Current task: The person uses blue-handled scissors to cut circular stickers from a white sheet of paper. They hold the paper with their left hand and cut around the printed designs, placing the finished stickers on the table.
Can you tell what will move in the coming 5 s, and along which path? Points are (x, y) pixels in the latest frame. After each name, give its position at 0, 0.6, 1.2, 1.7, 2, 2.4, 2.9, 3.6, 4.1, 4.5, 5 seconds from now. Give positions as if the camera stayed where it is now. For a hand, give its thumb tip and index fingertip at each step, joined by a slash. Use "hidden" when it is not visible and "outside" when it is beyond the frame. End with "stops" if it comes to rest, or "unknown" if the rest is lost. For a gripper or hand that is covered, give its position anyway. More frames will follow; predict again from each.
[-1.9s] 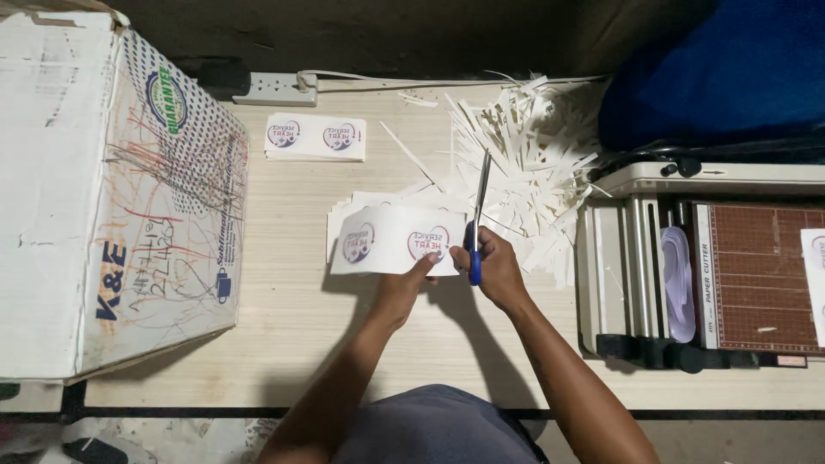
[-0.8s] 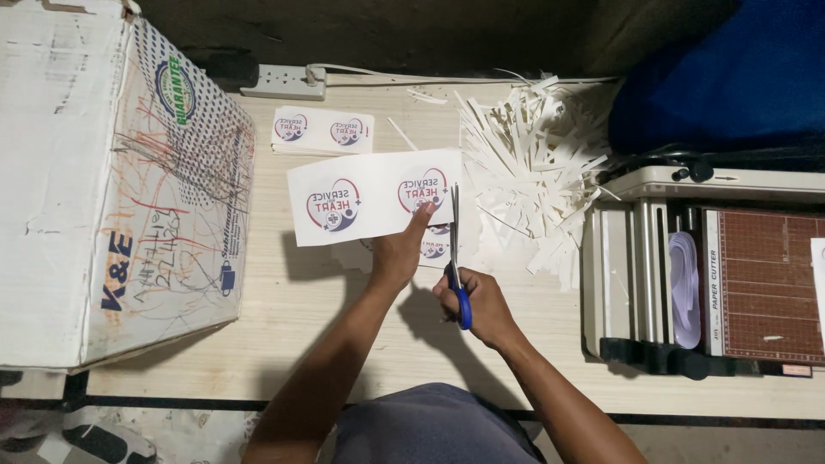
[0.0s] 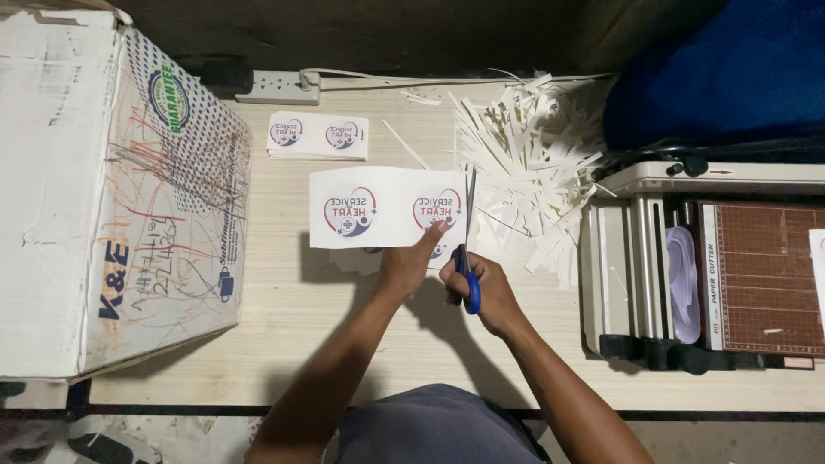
blue-handled scissors: (465, 247) (492, 236) (496, 221) (448, 263) (451, 256) (452, 254) (459, 242) (459, 240) (458, 248) (466, 241) (470, 242)
white sheet with two heart logos: (389, 209) (415, 201) (437, 193) (391, 146) (404, 149) (405, 149) (423, 166) (425, 169) (426, 186) (430, 199) (434, 204)
left hand: (442, 224)/(438, 222) (459, 229)/(457, 213) (451, 238)/(442, 218) (415, 198)/(405, 180) (421, 202)/(415, 181) (423, 201)/(415, 179) (433, 218)/(426, 192) (434, 223)/(417, 179) (426, 218)/(426, 168) (434, 232)/(432, 182) (438, 240)/(436, 189)
right hand: (442, 273)/(445, 278) (464, 260)/(468, 267) (465, 239)/(470, 243) (428, 296)/(436, 294) (431, 289)/(437, 288) (432, 285)/(441, 293) (437, 275)/(442, 279) (436, 269)/(446, 279) (437, 276)/(440, 280) (444, 275)/(441, 271) (445, 274)/(443, 266)

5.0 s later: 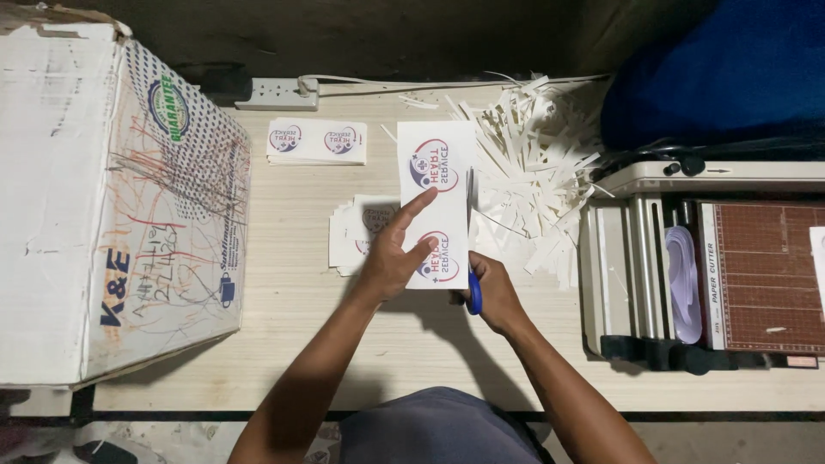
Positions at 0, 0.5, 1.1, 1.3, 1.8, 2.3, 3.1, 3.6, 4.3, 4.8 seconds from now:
blue-handled scissors: (470, 245) (483, 242) (510, 222) (542, 208) (515, 219) (461, 258) (452, 256) (462, 246) (499, 229) (492, 223)
white sheet with two heart logos: (433, 208) (449, 222) (458, 233) (451, 260) (414, 220) (359, 206) (370, 204) (388, 214) (394, 206) (439, 187)
left hand: (438, 243)/(436, 192) (449, 255)/(450, 208) (455, 254)/(466, 217) (446, 267)/(465, 251) (449, 256)/(448, 238) (416, 205)/(418, 200) (428, 205)/(432, 203) (445, 224)/(444, 219) (439, 248)/(448, 201) (445, 239)/(440, 220)
right hand: (445, 277)/(444, 269) (457, 261)/(451, 254) (489, 241)/(485, 248) (516, 223)/(509, 232) (483, 234)/(486, 238) (438, 289)/(443, 284) (430, 283)/(442, 293) (440, 273)/(447, 279) (472, 247)/(466, 245) (459, 249)/(464, 248)

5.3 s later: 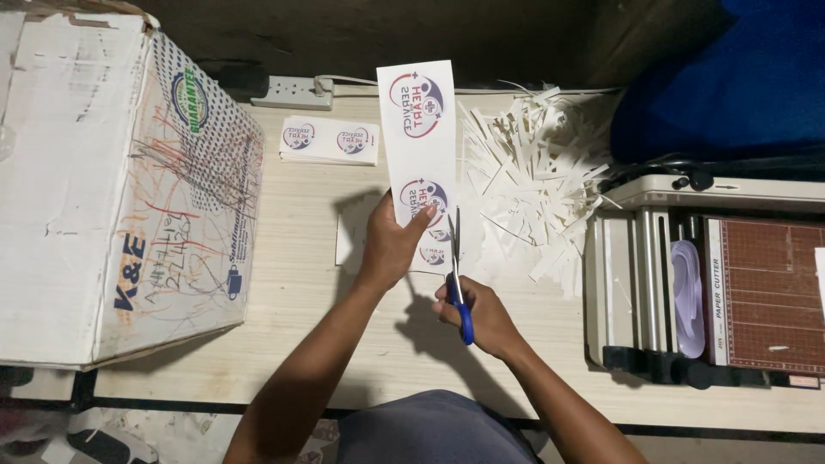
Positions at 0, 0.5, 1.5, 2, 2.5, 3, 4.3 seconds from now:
blue-handled scissors: (456, 275) (457, 269) (463, 260) (470, 251) (483, 241) (485, 239) (557, 198)
white sheet with two heart logos: (420, 152) (425, 152) (435, 160) (443, 173) (459, 190) (459, 192) (478, 247)
left hand: (433, 208)/(428, 193) (435, 207)/(431, 194) (445, 216)/(438, 202) (451, 227)/(445, 210) (458, 244)/(456, 226) (461, 245)/(456, 224) (458, 299)/(458, 273)
right hand: (435, 308)/(441, 300) (437, 299)/(442, 298) (440, 287)/(446, 293) (445, 276)/(454, 286) (456, 264)/(460, 273) (455, 260)/(457, 270) (515, 215)/(519, 218)

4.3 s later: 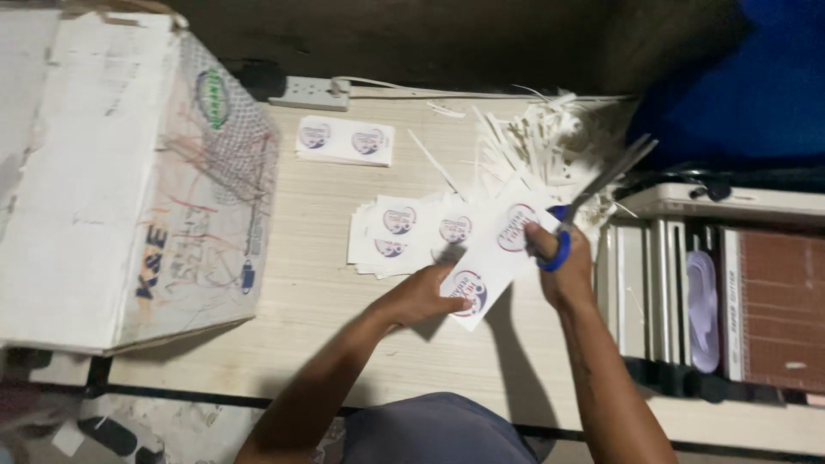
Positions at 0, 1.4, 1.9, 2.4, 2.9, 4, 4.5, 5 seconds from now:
blue-handled scissors: (571, 210) (512, 230) (508, 246) (497, 262) (528, 240) (538, 240) (470, 287) (465, 289)
white sheet with two heart logos: (491, 256) (385, 175) (350, 158) stops
white sheet with two heart logos: (427, 224) (427, 224) (427, 224) (412, 221) (363, 257) (410, 258) (358, 234) (375, 240)
left hand: (468, 307)/(469, 281) (349, 185)/(349, 183) (350, 190)/(341, 178) (397, 231)/(380, 212) (412, 248)/(408, 236) (458, 275)/(455, 262) (424, 232)/(422, 221) (438, 234)/(432, 224)
right hand: (528, 226)/(533, 229) (490, 250)/(489, 253) (485, 266)/(485, 270) (478, 281)/(477, 285) (502, 248)/(506, 246) (501, 261)/(508, 260) (443, 319)/(450, 308) (440, 319)/(447, 319)

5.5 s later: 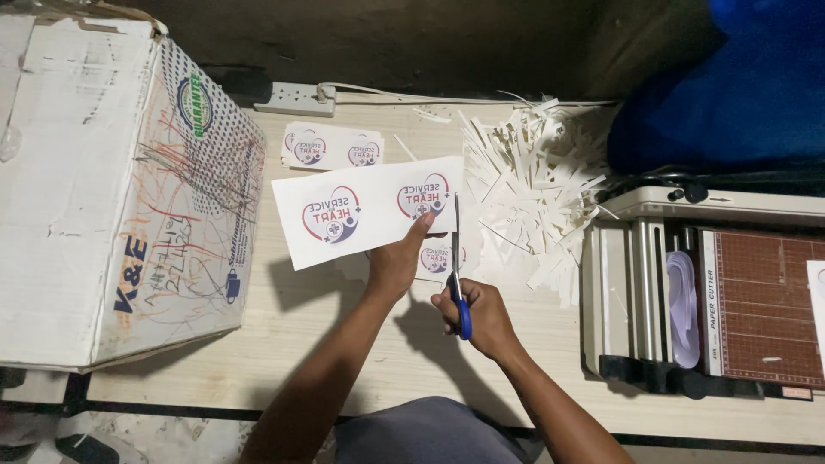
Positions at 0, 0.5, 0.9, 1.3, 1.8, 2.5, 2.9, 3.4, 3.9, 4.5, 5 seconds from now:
blue-handled scissors: (456, 268) (469, 260) (471, 257) (473, 256) (501, 241) (452, 285) (458, 283) (461, 287) (464, 294) (468, 286) (474, 279)
white sheet with two heart logos: (374, 209) (392, 221) (394, 223) (392, 218) (441, 213) (407, 165) (416, 163) (421, 165) (425, 182) (434, 194) (445, 212)
left hand: (430, 216)/(424, 208) (447, 236)/(441, 231) (446, 238)/(442, 233) (441, 237)/(437, 231) (441, 261)/(444, 249) (426, 231)/(425, 220) (430, 234)/(428, 223) (432, 241)/(432, 229) (438, 259)/(438, 253) (444, 267)/(442, 261) (449, 280)/(446, 278)
right hand: (434, 296)/(443, 307) (444, 284)/(451, 291) (444, 283)/(454, 294) (450, 282)/(456, 290) (468, 266)/(472, 268) (433, 317)/(438, 312) (437, 314)/(441, 313) (436, 316)/(445, 325) (440, 323)/(447, 328) (443, 315)/(451, 323) (447, 304)/(448, 309)

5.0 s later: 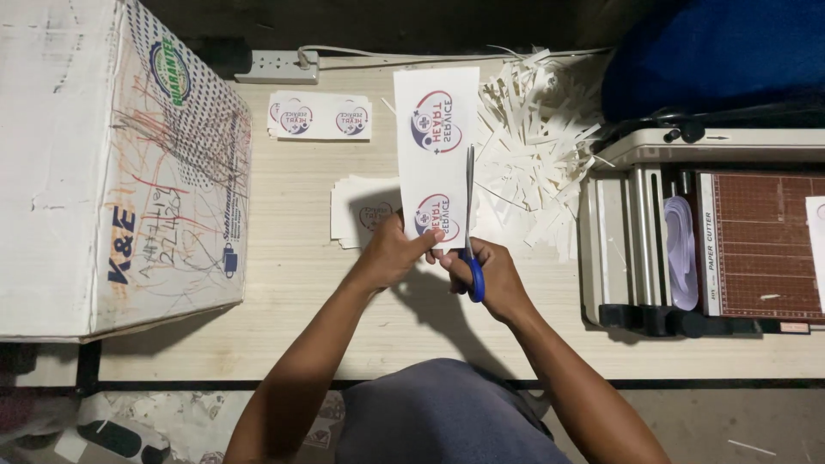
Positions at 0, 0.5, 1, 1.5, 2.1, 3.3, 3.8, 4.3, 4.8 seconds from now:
blue-handled scissors: (468, 231) (469, 228) (481, 207) (490, 205) (519, 183) (462, 233) (446, 244) (448, 239) (457, 229)
white sheet with two heart logos: (436, 165) (435, 167) (449, 181) (458, 194) (464, 214) (363, 197) (364, 185) (370, 185) (387, 195)
left hand: (443, 233)/(440, 232) (443, 233)/(441, 228) (450, 247)/(448, 240) (456, 255)/(454, 246) (449, 269)/(446, 257) (414, 204)/(417, 201) (418, 193)/(421, 192) (420, 191)/(427, 193) (436, 206)/(435, 203)
right hand: (442, 257)/(443, 263) (440, 253)/(442, 258) (453, 231)/(451, 231) (460, 223)/(457, 225) (486, 202)/(483, 209) (439, 258)/(443, 257) (424, 273)/(431, 275) (426, 267)/(437, 278) (433, 256)/(442, 264)

